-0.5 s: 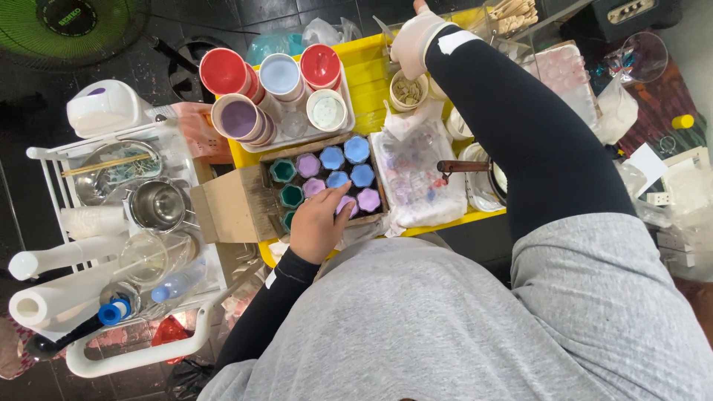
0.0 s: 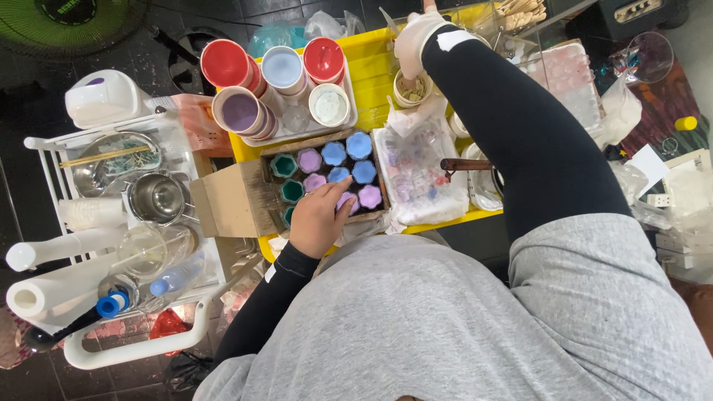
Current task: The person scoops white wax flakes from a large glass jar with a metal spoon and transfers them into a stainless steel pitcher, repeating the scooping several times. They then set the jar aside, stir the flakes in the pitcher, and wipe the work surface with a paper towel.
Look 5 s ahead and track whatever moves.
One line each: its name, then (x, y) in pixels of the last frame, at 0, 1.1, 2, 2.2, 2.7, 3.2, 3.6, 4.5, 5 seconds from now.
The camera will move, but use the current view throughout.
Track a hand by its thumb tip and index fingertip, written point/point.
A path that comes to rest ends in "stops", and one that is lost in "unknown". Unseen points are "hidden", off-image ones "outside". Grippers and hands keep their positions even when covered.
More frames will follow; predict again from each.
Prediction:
small dark dye bottle with black cap: hidden (364, 163) (313, 175) (313, 176) (312, 177) (313, 171) (316, 170) (338, 146) (388, 46)
small teal dye bottle with black cap: hidden hidden hidden hidden hidden hidden hidden (417, 48) (470, 151)
left hand: (354, 201)/(350, 178) (342, 149)/(365, 139) (314, 171)/(334, 165) (316, 172)/(335, 167) (317, 174)/(336, 169) (319, 170)/(337, 166) (320, 166)/(341, 160) (349, 153)/(353, 135) (377, 49)/(376, 36)
right hand: (415, 83)/(413, 62) (363, 174)/(341, 136) (423, 74)/(406, 58) (426, 77)/(411, 54) (423, 70)/(422, 49) (414, 82)/(412, 57) (409, 45)/(404, 34) (432, 52)/(422, 38) (490, 158)/(471, 140)

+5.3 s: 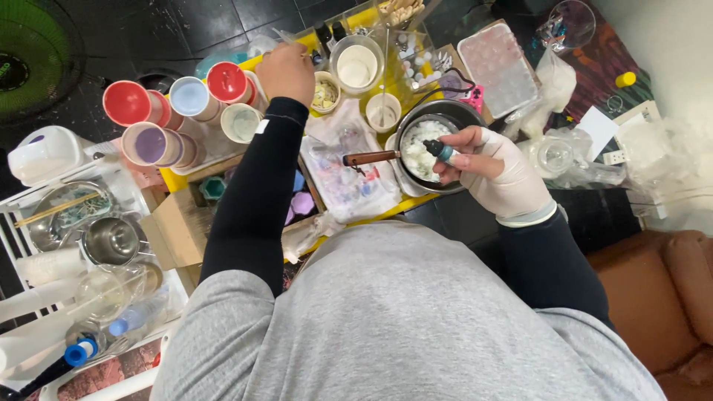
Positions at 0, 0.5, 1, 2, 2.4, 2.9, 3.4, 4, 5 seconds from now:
small teal dye bottle with black cap: (441, 151) (379, 173) (304, 192) (316, 177) (321, 170) stops
crumpled white paper towel: hidden (236, 277) (236, 277) (236, 277) (236, 277) (236, 277) (236, 277) (249, 267) (236, 263)
left hand: (304, 58)/(301, 54) (366, 193)/(366, 164) (310, 197)/(298, 190) (310, 186)/(312, 179) (301, 250)/(295, 241) (290, 253)/(280, 253) (300, 242)/(290, 238) (246, 274)/(236, 276) (217, 279)/(213, 274)
right hand: (458, 158)/(445, 142) (394, 186)/(387, 161) (402, 185)/(386, 162) (433, 190)/(419, 188) (374, 215)/(364, 216) (344, 221)/(340, 224) (346, 220)/(341, 225) (309, 256)/(292, 254) (272, 244)/(261, 236)

